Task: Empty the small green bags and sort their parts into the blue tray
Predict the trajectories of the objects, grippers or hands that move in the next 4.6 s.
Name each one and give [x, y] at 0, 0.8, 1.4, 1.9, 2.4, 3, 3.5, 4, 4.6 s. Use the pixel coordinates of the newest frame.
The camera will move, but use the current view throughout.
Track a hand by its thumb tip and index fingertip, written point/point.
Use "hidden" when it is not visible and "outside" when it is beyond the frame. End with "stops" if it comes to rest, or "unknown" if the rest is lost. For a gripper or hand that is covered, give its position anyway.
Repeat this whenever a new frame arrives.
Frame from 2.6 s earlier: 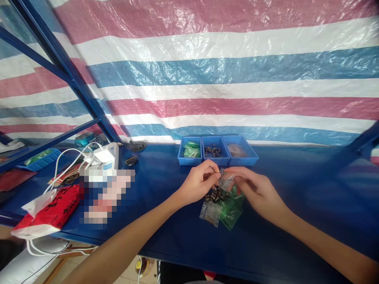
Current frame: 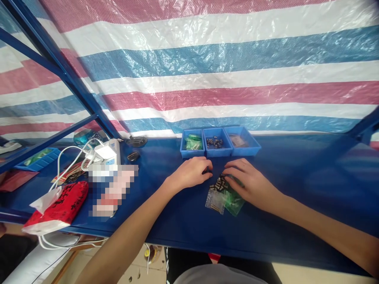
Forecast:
small black capacitor: hidden hidden [222, 172] [224, 172] [227, 171] [227, 170] [228, 169] [230, 166] [229, 169]
left hand: [212, 174]/[210, 172] [214, 169]/[211, 171] [221, 170]/[221, 172] [230, 179]/[227, 164] [229, 174]/[226, 165] [228, 176]/[229, 164] [227, 171]/[231, 168] [227, 166]/[232, 164] [229, 166]/[230, 177]
right hand: [228, 179]/[222, 178] [227, 181]/[222, 181] [230, 177]/[223, 176] [230, 176]/[226, 177] [230, 175]/[228, 175] [233, 171]/[231, 173] [230, 170]/[226, 173] [234, 168]/[230, 168] [235, 169]/[228, 168]

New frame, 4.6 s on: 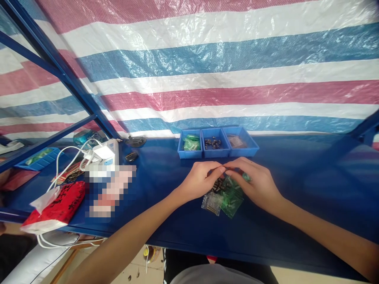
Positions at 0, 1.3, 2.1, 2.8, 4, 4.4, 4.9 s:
small black capacitor: hidden hidden hidden [217, 171] [227, 169] stops
left hand: [225, 168]/[226, 178] [221, 162]/[219, 171] [212, 174]/[212, 173] [217, 176]/[216, 178] [225, 174]/[232, 164] [224, 171]/[226, 161] [227, 174]/[230, 172]
right hand: [231, 170]/[225, 169] [224, 166]/[220, 165] [227, 176]/[220, 173] [227, 179]/[216, 171] [228, 169]/[229, 163] [229, 170]/[226, 168] [231, 176]/[225, 176]

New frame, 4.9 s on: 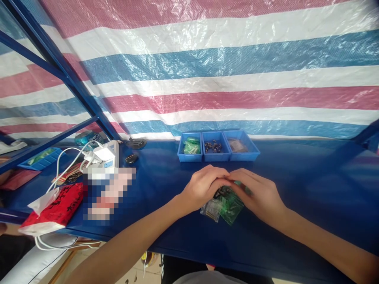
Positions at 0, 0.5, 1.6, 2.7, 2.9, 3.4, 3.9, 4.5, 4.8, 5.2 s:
small black capacitor: [227, 172] [228, 172] [219, 167] [219, 152] [219, 149] hidden hidden hidden hidden hidden
left hand: [226, 179]/[230, 178] [222, 175]/[227, 167] [218, 169]/[222, 165] [229, 177]/[229, 167] [203, 153]/[207, 149] [213, 170]/[216, 165] [211, 172]/[221, 166] [216, 175]/[226, 164] [218, 177]/[223, 168] [215, 178]/[222, 177]
right hand: [231, 182]/[224, 181] [229, 175]/[227, 176] [229, 180]/[225, 180] [224, 172]/[220, 176] [220, 149]/[220, 152] [229, 179]/[220, 176] [227, 184]/[223, 181] [227, 184]/[225, 183] stops

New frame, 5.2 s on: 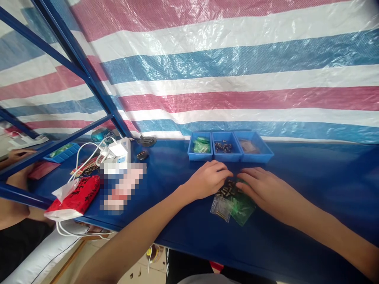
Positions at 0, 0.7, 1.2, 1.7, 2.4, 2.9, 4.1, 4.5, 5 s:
small black capacitor: hidden hidden [235, 176] [236, 171] [236, 174] [236, 172] [229, 143] hidden hidden
left hand: [227, 178]/[233, 176] [227, 177]/[226, 178] [237, 172]/[236, 176] [235, 175]/[235, 177] [240, 178]/[234, 179] [235, 177]/[238, 170] [220, 163]/[221, 163] [223, 174]/[224, 174] [222, 192]/[224, 186]
right hand: [240, 185]/[237, 181] [241, 186]/[233, 183] [240, 179]/[238, 177] [239, 175]/[237, 177] [239, 178]/[236, 181] [239, 175]/[236, 178] [234, 146]/[230, 142] [242, 181]/[232, 175] [239, 189]/[230, 184]

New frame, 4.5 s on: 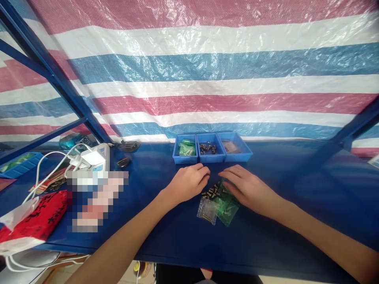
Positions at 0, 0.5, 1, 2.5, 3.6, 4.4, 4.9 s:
left hand: [209, 175]/[210, 175] [208, 194]/[210, 188] [208, 185]/[209, 187] [212, 179]/[218, 174] [220, 175]/[217, 176] [219, 174]/[219, 176] [224, 179]/[219, 177]
right hand: [226, 182]/[217, 176] [223, 190]/[216, 186] [227, 189]/[227, 189] [221, 182]/[222, 175] [229, 175]/[225, 173] [228, 177]/[231, 182] [228, 178]/[237, 187]

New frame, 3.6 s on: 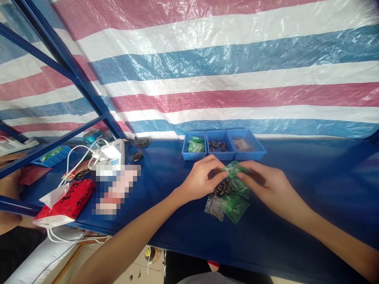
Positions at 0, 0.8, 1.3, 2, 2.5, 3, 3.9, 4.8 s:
small green bag of parts: [235, 175] [235, 177] [235, 178] [232, 177] [234, 177] [235, 172] [232, 175] [213, 150]
left hand: [229, 173]/[226, 174] [228, 172]/[227, 174] [233, 177]/[228, 175] [228, 175]/[226, 177] [234, 179]/[225, 182] [237, 185]/[228, 160] [226, 171]/[226, 161] [209, 155]/[206, 142]
right hand: [238, 174]/[234, 171] [238, 176]/[240, 181] [238, 177]/[246, 187] [235, 179]/[235, 183] [237, 177]/[235, 181] [242, 171]/[242, 163] [236, 174]/[237, 184] [222, 153]/[219, 149]

